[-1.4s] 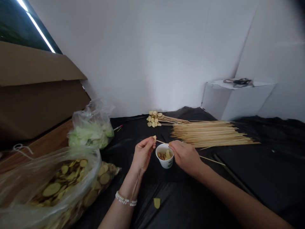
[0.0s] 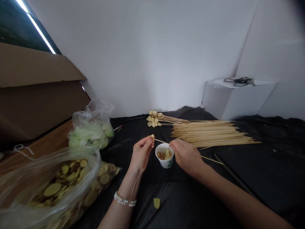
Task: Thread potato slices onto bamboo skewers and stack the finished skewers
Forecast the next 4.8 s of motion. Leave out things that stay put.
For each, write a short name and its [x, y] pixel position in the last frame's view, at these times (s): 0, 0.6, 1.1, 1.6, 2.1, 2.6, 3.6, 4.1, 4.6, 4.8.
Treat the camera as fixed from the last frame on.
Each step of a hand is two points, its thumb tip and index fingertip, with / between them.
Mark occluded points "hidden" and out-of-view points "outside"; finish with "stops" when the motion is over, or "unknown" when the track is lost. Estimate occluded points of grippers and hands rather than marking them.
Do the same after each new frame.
bamboo skewer: [186, 151] [187, 153] [185, 148] [183, 149] [184, 151] [179, 147] [177, 148] [175, 147] stops
wedge-shaped potato slice: [152, 136] [155, 137] [152, 136] [152, 136] [154, 136] [155, 137] [156, 137] [157, 138] [159, 139] [157, 138]
left hand: [153, 139]/[154, 137] [156, 140]/[157, 138] [153, 139]/[153, 137] [153, 139]/[153, 136] [155, 140]/[156, 138] [155, 139]/[156, 137] [157, 140]/[158, 139] [158, 141]/[159, 141] [161, 142]/[161, 143] [159, 141]/[159, 141]

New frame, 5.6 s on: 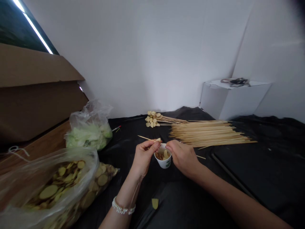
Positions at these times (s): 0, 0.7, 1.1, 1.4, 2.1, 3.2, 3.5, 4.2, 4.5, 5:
wedge-shaped potato slice: hidden hidden hidden hidden [155, 140] [141, 135] [152, 141] hidden hidden hidden
left hand: [160, 143]/[160, 146] [162, 145]/[163, 145] [156, 140]/[160, 141] [162, 150]/[164, 147] [154, 142]/[153, 141] [140, 137]/[141, 134] [152, 140]/[151, 136] [160, 161]/[170, 155] [163, 163]/[170, 158] [168, 166]/[172, 163]
right hand: [169, 146]/[168, 150] [168, 148]/[167, 151] [170, 143]/[170, 146] [170, 143]/[170, 148] [170, 142]/[169, 146] [167, 147]/[163, 147] [169, 144]/[165, 144] [168, 146]/[165, 146] stops

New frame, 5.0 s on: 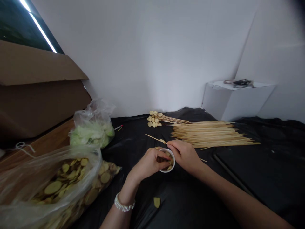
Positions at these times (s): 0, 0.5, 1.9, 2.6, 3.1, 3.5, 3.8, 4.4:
wedge-shaped potato slice: hidden hidden [154, 138] [144, 135] stops
left hand: [170, 165]/[174, 162] [167, 160]/[174, 161] [153, 137]/[153, 138] [144, 136]/[142, 132] [142, 135]/[141, 131] stops

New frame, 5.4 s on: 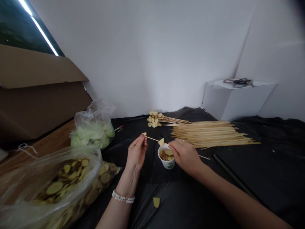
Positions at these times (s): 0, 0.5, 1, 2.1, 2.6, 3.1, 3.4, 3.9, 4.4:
wedge-shaped potato slice: [162, 142] [162, 142] [163, 142] [164, 142] [160, 141] [161, 141] [162, 142] [162, 141] [167, 134]
wedge-shaped potato slice: [144, 134] [145, 135] [146, 135] [151, 136] [147, 135] [150, 136] [155, 137] [157, 139] [161, 132]
left hand: [144, 136]/[144, 134] [146, 136]/[146, 135] [148, 137]/[147, 135] [153, 138]/[153, 137] [147, 136]/[147, 136] [150, 137]/[151, 136] [155, 139]/[156, 138] [158, 140]/[158, 141] [159, 141]/[161, 142]
right hand: [171, 146]/[169, 149] [171, 146]/[170, 150] [171, 146]/[171, 150] [171, 146]/[171, 150] [170, 146]/[169, 149] [171, 146]/[170, 150] [171, 146]/[170, 150] [171, 147]/[170, 150] [175, 140]/[173, 144]

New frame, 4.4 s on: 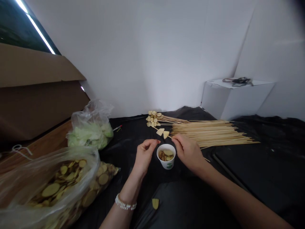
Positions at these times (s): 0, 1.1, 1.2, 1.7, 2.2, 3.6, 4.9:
bamboo skewer: [178, 142] [172, 150] [171, 150] [171, 151] [175, 144] [174, 148] [171, 148]
wedge-shaped potato slice: [166, 134] [163, 145] [159, 145] [159, 145] [165, 138] [162, 143] [158, 143]
wedge-shaped potato slice: [160, 132] [157, 142] [154, 143] [154, 143] [161, 133] [156, 141] [152, 142]
round potato slice: hidden hidden hidden hidden [153, 143] [140, 135] [138, 135]
left hand: [157, 141]/[160, 142] [156, 155]/[163, 154] [156, 158]/[164, 155] [158, 155]/[165, 153] [153, 141]/[153, 138] [140, 137]/[139, 133] [139, 135]/[137, 134]
right hand: [174, 140]/[172, 144] [167, 149]/[167, 153] [167, 150]/[166, 155] [166, 150]/[167, 156] [170, 143]/[170, 148] [169, 147]/[166, 147] [171, 149]/[169, 152]

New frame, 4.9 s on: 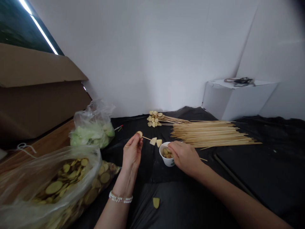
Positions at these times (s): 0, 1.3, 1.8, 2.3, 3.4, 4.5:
bamboo skewer: [173, 148] [175, 148] [177, 148] stops
round potato slice: [140, 134] [143, 135] [144, 135] [145, 135] [147, 135] [151, 137]
left hand: [140, 135]/[139, 134] [144, 136]/[143, 134] [145, 136]/[145, 135] [146, 136]/[145, 135] [150, 137]/[149, 135] [154, 139]/[154, 138]

